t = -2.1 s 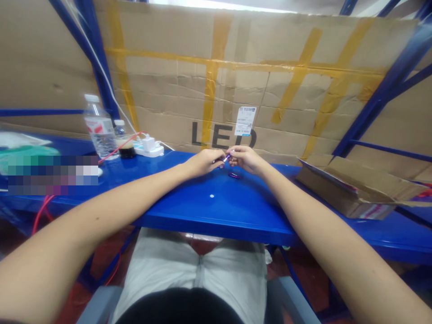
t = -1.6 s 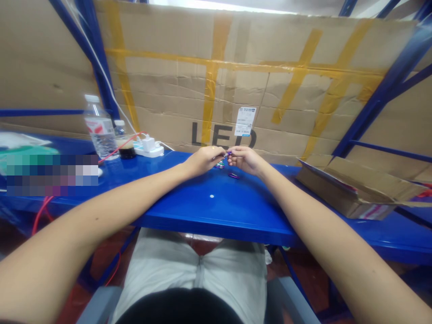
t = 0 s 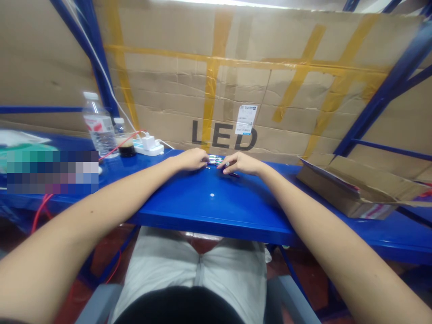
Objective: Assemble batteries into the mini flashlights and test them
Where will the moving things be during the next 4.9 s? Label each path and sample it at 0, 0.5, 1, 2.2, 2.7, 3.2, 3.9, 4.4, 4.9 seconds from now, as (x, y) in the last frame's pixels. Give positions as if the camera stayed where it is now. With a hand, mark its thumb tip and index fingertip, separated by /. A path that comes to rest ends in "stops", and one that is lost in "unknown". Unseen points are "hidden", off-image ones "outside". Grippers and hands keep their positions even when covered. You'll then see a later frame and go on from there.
purple mini flashlight body: (225, 165) (220, 174) (220, 172) (220, 169) (220, 169) (220, 168) (219, 167) (218, 168) (214, 157)
small silver button battery: (209, 168) (209, 168) (209, 168) hidden (209, 168) (216, 161) (218, 164) hidden hidden
left hand: (206, 163)/(208, 165) (203, 168)/(203, 168) (199, 168)/(201, 170) (212, 162)/(214, 162) (208, 170)/(209, 169) (212, 164)/(215, 161) (218, 166)/(224, 164) (218, 167)/(218, 165) (216, 157)/(215, 154)
right hand: (224, 174)/(219, 170) (219, 181)/(211, 178) (219, 179)/(212, 176) (218, 178)/(214, 174) (218, 178)/(214, 174) (218, 177)/(214, 174) (218, 175)/(216, 174) (221, 175)/(218, 167) (227, 165)/(222, 164)

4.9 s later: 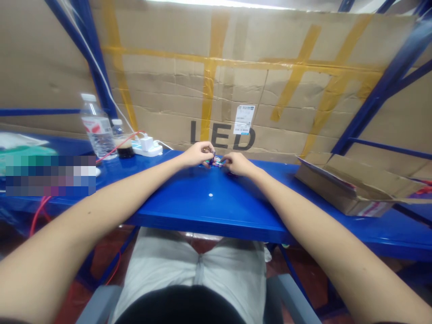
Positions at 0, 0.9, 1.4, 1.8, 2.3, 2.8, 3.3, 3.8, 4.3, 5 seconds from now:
left hand: (214, 157)/(214, 154) (216, 159)/(215, 157) (214, 154)/(211, 162) (215, 157)/(216, 159) (218, 157)/(220, 157) (220, 158)/(219, 160) (221, 155)/(223, 153) (220, 153)/(221, 158) (220, 159)/(220, 160) (220, 154)/(222, 156)
right hand: (226, 165)/(221, 164) (223, 156)/(220, 158) (222, 158)/(221, 161) (221, 159)/(225, 164) (221, 159)/(227, 160) (222, 159)/(228, 161) (224, 157)/(229, 158) (223, 158)/(229, 159) (223, 159)/(229, 160) (226, 155)/(233, 156)

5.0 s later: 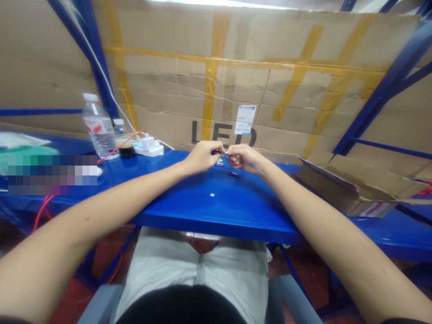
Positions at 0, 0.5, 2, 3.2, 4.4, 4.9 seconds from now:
purple flashlight end cap: (234, 175) (234, 175) (234, 175) (234, 175) (227, 167) (225, 157)
right hand: (227, 155)/(234, 156) (226, 154)/(233, 155) (231, 161)/(231, 163) (224, 157)/(230, 162) (228, 170)/(228, 169) (221, 157)/(225, 160)

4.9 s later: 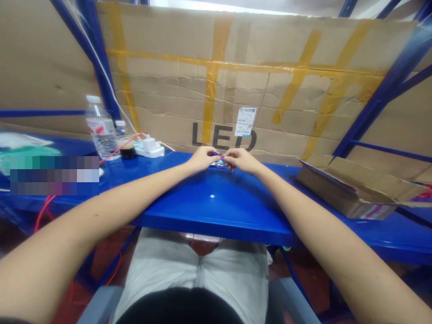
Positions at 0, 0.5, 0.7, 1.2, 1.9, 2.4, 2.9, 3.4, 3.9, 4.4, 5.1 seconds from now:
purple flashlight end cap: (225, 158) (225, 160) (224, 158) (223, 157) (223, 158) (224, 156) (225, 154) (225, 153) (225, 151) stops
left hand: (222, 158)/(219, 159) (223, 157)/(221, 159) (223, 156)/(221, 158) (223, 157)/(221, 158) (220, 158)/(221, 159) (217, 157)/(223, 155) (219, 158)/(223, 157) (220, 158)/(223, 156) (219, 155)/(220, 153) (215, 151)/(218, 148) (215, 151)/(218, 149)
right hand: (222, 159)/(225, 162) (224, 159)/(225, 161) (224, 159)/(227, 159) (224, 159)/(228, 157) (222, 161)/(228, 158) (223, 160)/(231, 160) (225, 158)/(226, 162) (227, 154)/(225, 161) (226, 151)/(225, 155) stops

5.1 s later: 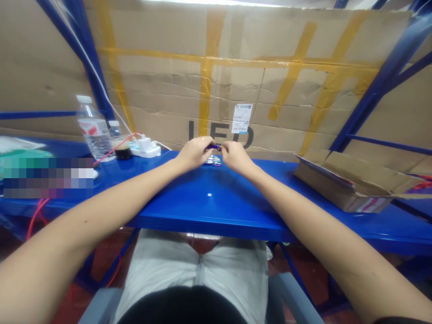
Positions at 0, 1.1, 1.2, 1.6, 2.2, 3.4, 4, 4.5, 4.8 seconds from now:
left hand: (211, 150)/(214, 148) (211, 148)/(213, 146) (211, 147)/(213, 146) (215, 151)/(215, 148) (216, 151)/(213, 146) (191, 122)/(212, 135) stops
right hand: (223, 147)/(219, 155) (226, 148)/(222, 148) (226, 148)/(223, 147) (219, 154)/(218, 147) (221, 153)/(220, 149) (218, 152)/(213, 149) (217, 153)/(211, 148) stops

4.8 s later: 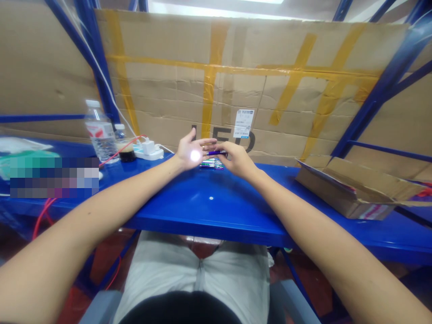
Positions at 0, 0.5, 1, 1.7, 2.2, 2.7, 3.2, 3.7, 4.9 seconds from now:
purple mini flashlight body: (217, 153) (217, 153) (216, 153) (217, 152) (217, 152) (217, 153) (217, 152) (221, 151) (217, 167)
left hand: (196, 125)/(217, 141) (197, 125)/(217, 139) (196, 126)/(217, 140) (196, 127)/(217, 140) (196, 128)/(217, 140) (196, 127)/(217, 140) (196, 127)/(217, 140) (207, 133)/(217, 145) (207, 167)/(207, 165)
right hand: (219, 155)/(212, 151) (220, 156)/(211, 151) (220, 155)/(212, 151) (220, 154)/(211, 152) (220, 154)/(213, 151) (220, 154)/(211, 152) (220, 154)/(212, 152) (224, 154)/(220, 145) (224, 170)/(219, 168)

